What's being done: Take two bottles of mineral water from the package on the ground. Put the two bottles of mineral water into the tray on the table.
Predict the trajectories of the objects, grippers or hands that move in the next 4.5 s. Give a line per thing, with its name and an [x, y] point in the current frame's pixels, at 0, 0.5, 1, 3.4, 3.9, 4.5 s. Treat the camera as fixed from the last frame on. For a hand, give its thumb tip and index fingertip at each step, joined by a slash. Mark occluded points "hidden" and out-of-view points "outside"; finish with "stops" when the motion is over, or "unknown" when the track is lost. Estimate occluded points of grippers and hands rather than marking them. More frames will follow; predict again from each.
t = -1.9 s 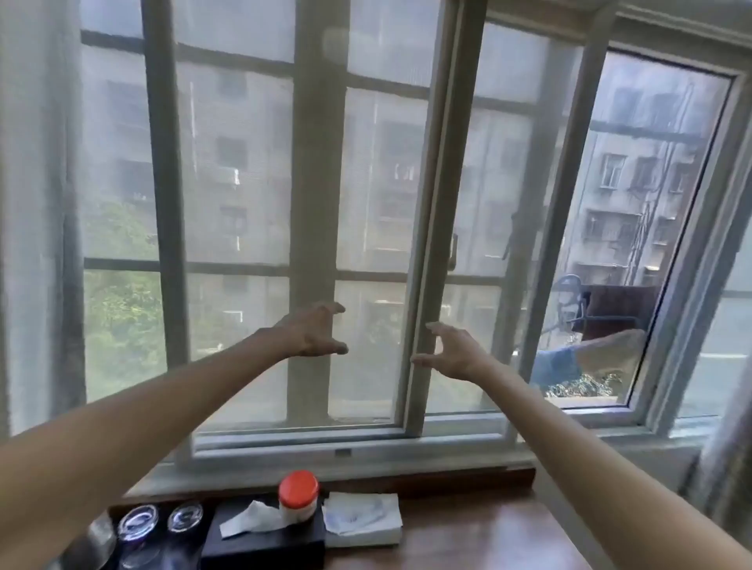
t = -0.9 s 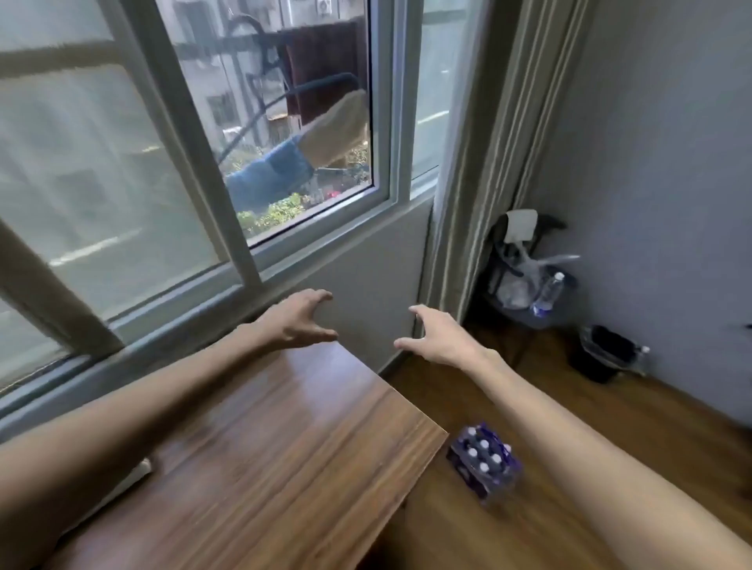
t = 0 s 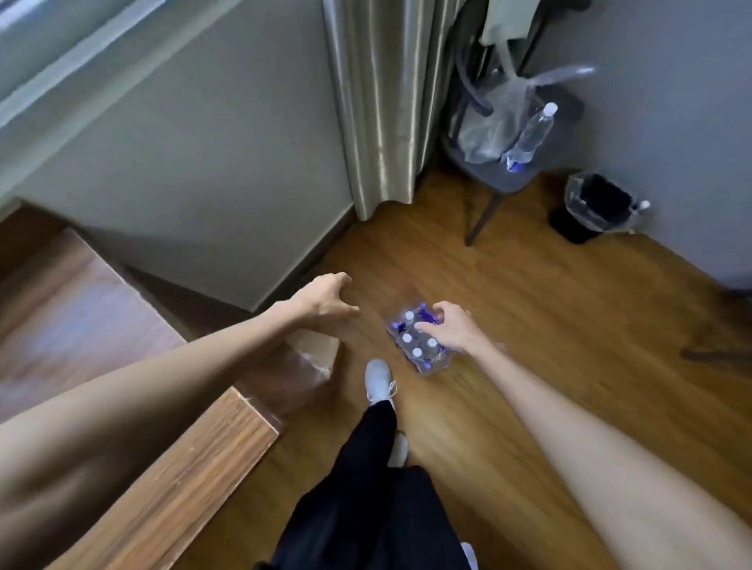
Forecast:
clear water bottle with white cap and blue label: [407, 340] [407, 340] [409, 337] [403, 383] outside outside
clear water bottle with white cap and blue label: [431, 344] [431, 344] [431, 342] [433, 359] outside outside
left hand: [359, 310]/[346, 280] [400, 321]/[389, 313] [412, 335]/[406, 330] [418, 373]/[392, 380] outside outside
right hand: [413, 324]/[433, 310] [434, 329]/[445, 330] [427, 341]/[439, 333] [428, 374]/[439, 346] outside outside

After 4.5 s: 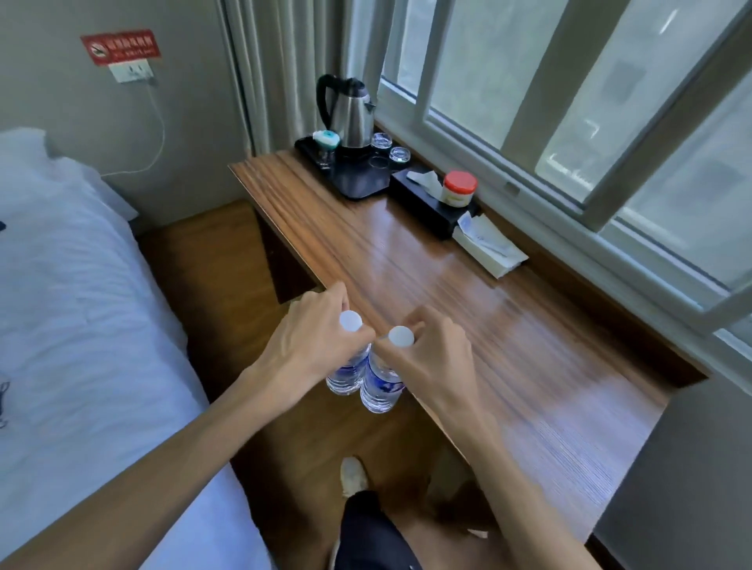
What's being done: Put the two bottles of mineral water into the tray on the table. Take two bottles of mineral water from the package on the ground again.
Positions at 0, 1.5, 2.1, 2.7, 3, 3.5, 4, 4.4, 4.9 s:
clear water bottle with white cap and blue label: [347, 358] [308, 164] [315, 161] stops
clear water bottle with white cap and blue label: [384, 376] [319, 177] [327, 169] stops
left hand: [369, 327]/[340, 319] [305, 123]/[296, 114] [316, 116]/[308, 109] [312, 112]/[311, 106] [313, 92]/[316, 91] [355, 135]/[376, 119] [433, 264]/[474, 247] [499, 400]/[555, 395] outside
right hand: [377, 340]/[401, 330] [308, 124]/[323, 136] [319, 117]/[332, 124] [316, 119]/[331, 126] [318, 109]/[336, 121] [373, 146]/[396, 153] [437, 301]/[487, 319] [488, 437]/[548, 486] outside

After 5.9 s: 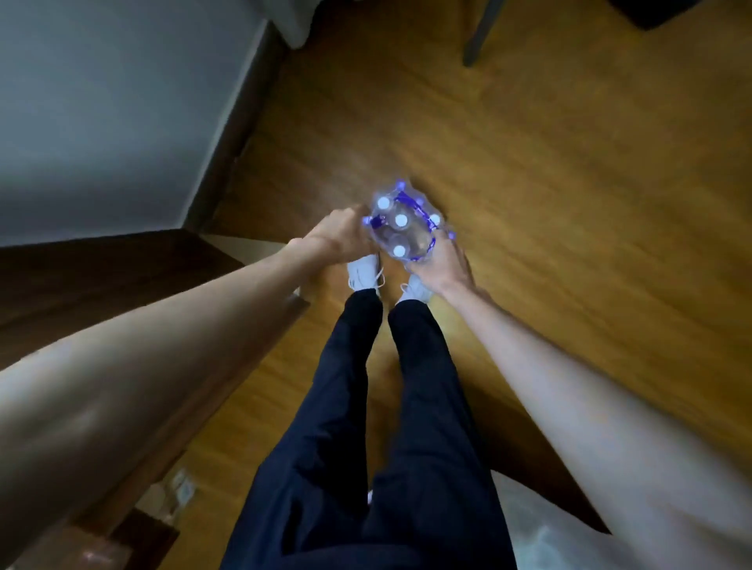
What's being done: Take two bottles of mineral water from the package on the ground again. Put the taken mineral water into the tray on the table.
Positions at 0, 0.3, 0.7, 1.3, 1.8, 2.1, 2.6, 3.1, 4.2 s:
clear water bottle with white cap and blue label: [401, 222] [401, 222] [403, 220] [391, 228] [377, 299] [286, 546] outside hidden outside
clear water bottle with white cap and blue label: [399, 250] [399, 250] [401, 244] [406, 241] [415, 280] [377, 416] outside outside outside
left hand: [379, 242]/[367, 225] [386, 237]/[382, 223] [407, 229]/[397, 207] [394, 236]/[382, 219] [400, 293]/[365, 296] [340, 464]/[292, 488] outside outside outside
right hand: [406, 262]/[427, 241] [400, 249]/[413, 237] [394, 243]/[407, 244] [403, 245]/[421, 234] [419, 289]/[428, 270] [387, 409]/[386, 389] outside outside outside

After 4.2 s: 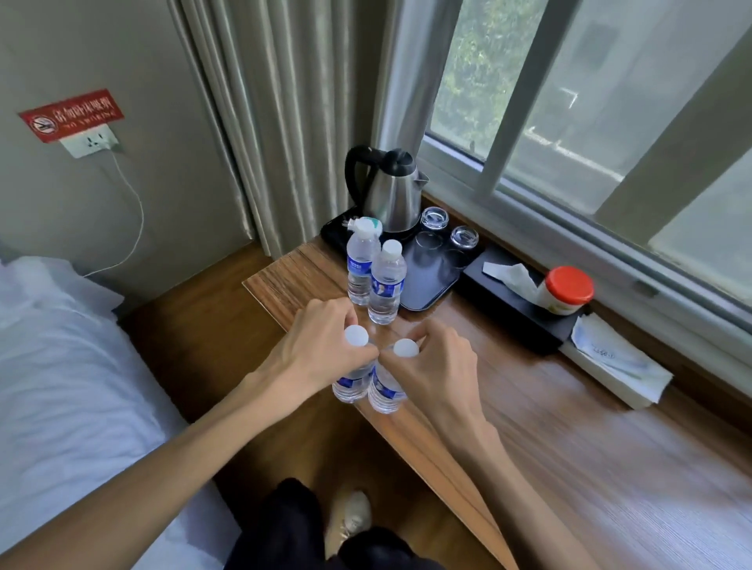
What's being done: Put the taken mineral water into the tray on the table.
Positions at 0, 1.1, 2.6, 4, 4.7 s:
clear water bottle with white cap and blue label: [353, 370] [311, 245] [325, 260] [418, 200] [427, 197]
clear water bottle with white cap and blue label: [390, 380] [334, 268] [354, 288] [440, 222] [451, 222]
left hand: [378, 348]/[355, 333] [341, 256]/[334, 245] [340, 302]/[343, 269] [419, 239]/[424, 220] [432, 241]/[427, 220]
right hand: [383, 349]/[408, 343] [357, 262]/[371, 270] [341, 301]/[376, 297] [422, 242]/[445, 243] [433, 250]/[453, 245]

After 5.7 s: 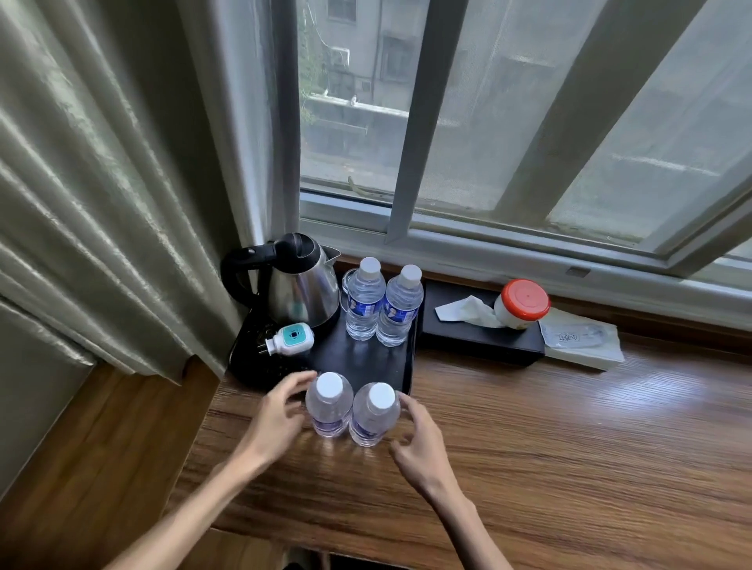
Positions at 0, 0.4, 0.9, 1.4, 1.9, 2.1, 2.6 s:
clear water bottle with white cap and blue label: [329, 405] [328, 406] [349, 361] [355, 332] stops
clear water bottle with white cap and blue label: [374, 414] [374, 413] [396, 372] [394, 343] [398, 335] stops
left hand: [303, 419]/[320, 376] [350, 440]/[339, 398] [376, 390]/[360, 355] [375, 360]/[353, 335] [379, 355]/[349, 333] [378, 354]/[350, 334] [384, 362]/[351, 322]
right hand: [392, 442]/[392, 394] [347, 441]/[369, 401] [369, 391]/[392, 377] [370, 362]/[390, 354] [372, 355]/[396, 342] [372, 354]/[396, 344] [372, 361]/[401, 334]

